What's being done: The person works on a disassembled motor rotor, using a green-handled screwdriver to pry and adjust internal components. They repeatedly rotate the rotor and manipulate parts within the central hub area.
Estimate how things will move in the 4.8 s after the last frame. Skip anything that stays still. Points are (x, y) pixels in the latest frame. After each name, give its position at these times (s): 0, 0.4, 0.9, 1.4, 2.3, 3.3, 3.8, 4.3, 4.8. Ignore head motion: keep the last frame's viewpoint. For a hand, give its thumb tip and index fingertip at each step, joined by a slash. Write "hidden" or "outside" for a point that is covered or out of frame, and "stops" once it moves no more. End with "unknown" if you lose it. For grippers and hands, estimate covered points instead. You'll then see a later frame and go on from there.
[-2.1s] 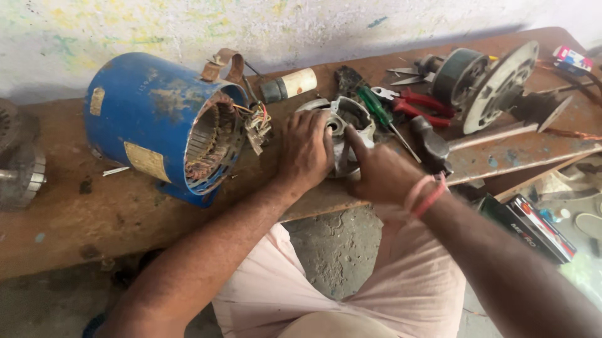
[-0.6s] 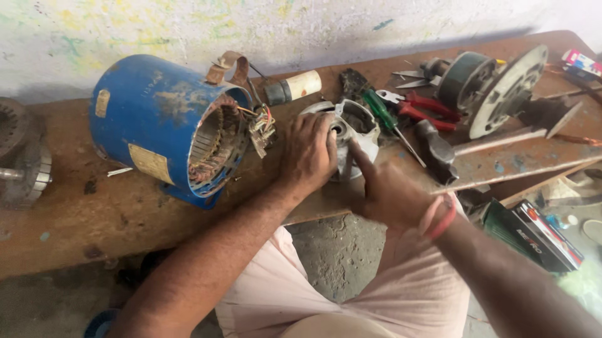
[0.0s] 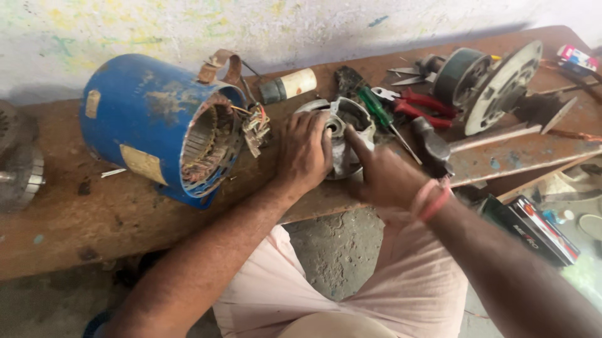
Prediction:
small dark sandpaper strip: (346, 130) (351, 135) (350, 123) (359, 126) (406, 119) (354, 154) (363, 139) (353, 127) (354, 126)
left hand: (330, 133)/(330, 111) (331, 130)/(331, 111) (331, 133)/(330, 109) (330, 132)/(329, 110) (348, 140)/(330, 99) (356, 149)/(352, 144) (352, 139)/(344, 119) (334, 136)/(330, 114) (333, 135)/(330, 116)
right hand: (356, 184)/(355, 123) (352, 183)/(350, 123) (354, 181)/(351, 119) (352, 165)/(350, 122) (395, 138)/(393, 138) (358, 162)/(357, 154) (365, 146)/(364, 140) (358, 135)/(352, 131) (356, 142)/(348, 127)

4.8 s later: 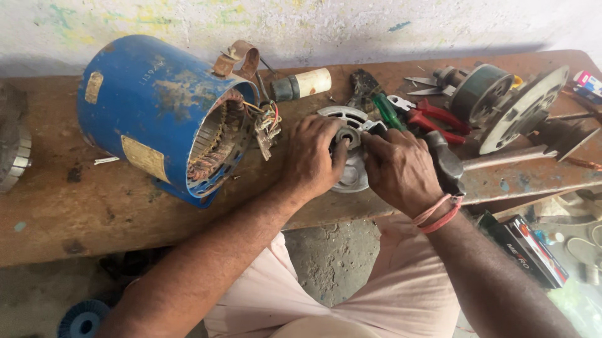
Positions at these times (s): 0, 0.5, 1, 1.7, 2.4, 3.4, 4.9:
left hand: (344, 144)/(342, 123) (355, 151)/(340, 124) stops
right hand: (368, 154)/(361, 137) (347, 180)/(368, 136) (360, 177)/(362, 135) (344, 178)/(361, 131) (367, 176)/(364, 147) (375, 139)/(370, 130) (367, 142)/(363, 138)

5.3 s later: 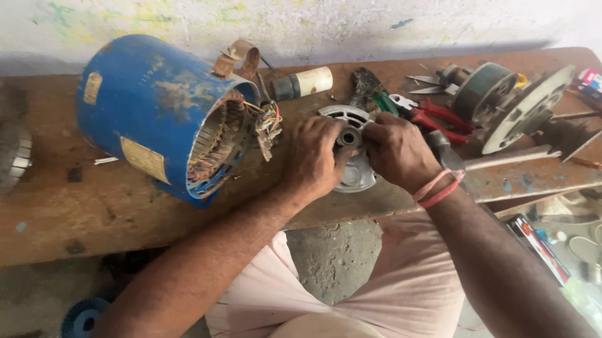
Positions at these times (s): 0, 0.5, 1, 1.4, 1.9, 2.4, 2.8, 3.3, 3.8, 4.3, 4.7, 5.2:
small dark sandpaper strip: hidden hidden hidden hidden hidden hidden hidden hidden hidden hidden (425, 112) (378, 143)
right hand: (363, 136)/(359, 134) (366, 133)/(362, 130) (364, 139)/(362, 138) (368, 134)/(366, 132) (365, 136)/(364, 134) (361, 137)/(361, 135) (366, 138)/(364, 135) (363, 140)/(360, 135) (365, 135)/(364, 132) (367, 138)/(363, 131) (428, 127)/(431, 117) (382, 146)/(381, 142)

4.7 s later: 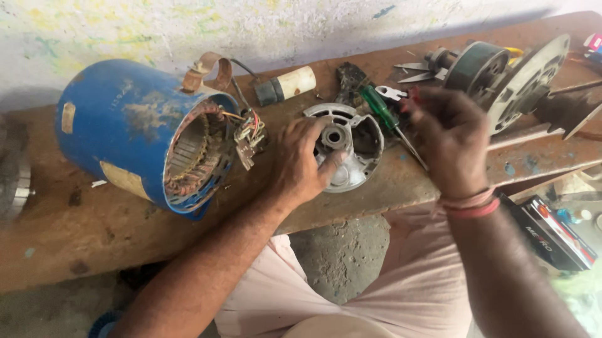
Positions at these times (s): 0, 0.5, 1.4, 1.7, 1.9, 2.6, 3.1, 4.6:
small dark sandpaper strip: (410, 101) (366, 138) (353, 129) (353, 129) (356, 132) (354, 126) (354, 131) hidden
right hand: (416, 117)/(417, 106) (370, 141)/(368, 136) (358, 135)/(357, 132) (358, 140)/(358, 134) (356, 137)/(351, 129) (360, 140)/(357, 134) (355, 142)/(351, 134) (350, 125)/(346, 122)

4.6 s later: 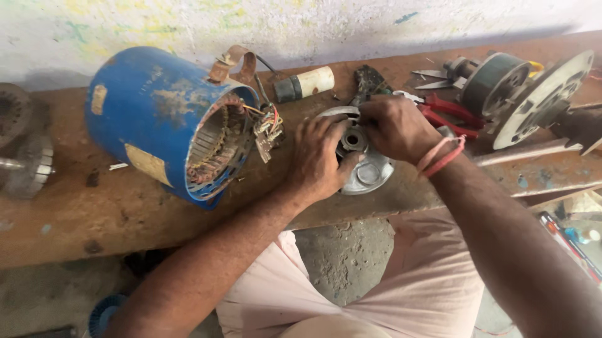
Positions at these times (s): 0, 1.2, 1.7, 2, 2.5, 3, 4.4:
round silver motor end cover: (355, 150) (372, 136) (358, 148) (355, 148) (355, 148) (358, 150) (350, 145)
small dark sandpaper strip: hidden (423, 149) (393, 136) (373, 143) (368, 132) (373, 145) (366, 135)
left hand: (362, 157)/(346, 120) (382, 150)/(355, 112) (375, 154)/(341, 128) (370, 155)/(340, 123) stops
right hand: (366, 126)/(362, 123) (427, 159)/(428, 152) (401, 145)/(397, 137) (379, 149)/(375, 142) (386, 152)/(372, 136) (388, 156)/(364, 140) (382, 151)/(368, 139)

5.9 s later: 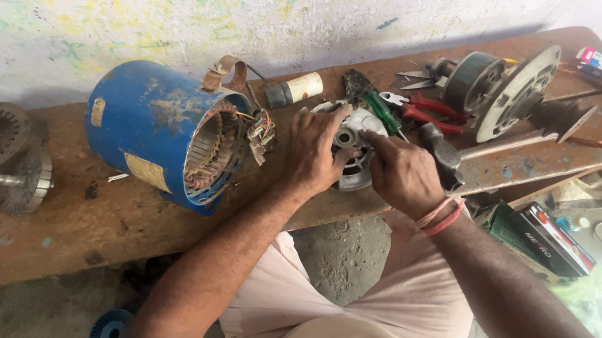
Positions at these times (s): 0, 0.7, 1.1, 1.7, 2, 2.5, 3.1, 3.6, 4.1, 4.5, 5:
small dark sandpaper strip: (362, 135) (359, 135) (358, 131) (358, 131) (357, 130) (362, 137) (362, 134) (396, 128) (382, 124) (365, 141) (357, 131)
right hand: (376, 153)/(366, 133) (377, 149)/(367, 139) (378, 146)/(361, 134) (381, 143)/(364, 137) (381, 143)/(362, 138) (384, 140)/(352, 131) (379, 138)/(350, 133) (396, 142)/(395, 119) (395, 145)/(385, 126) (373, 156)/(362, 142) (375, 152)/(361, 134)

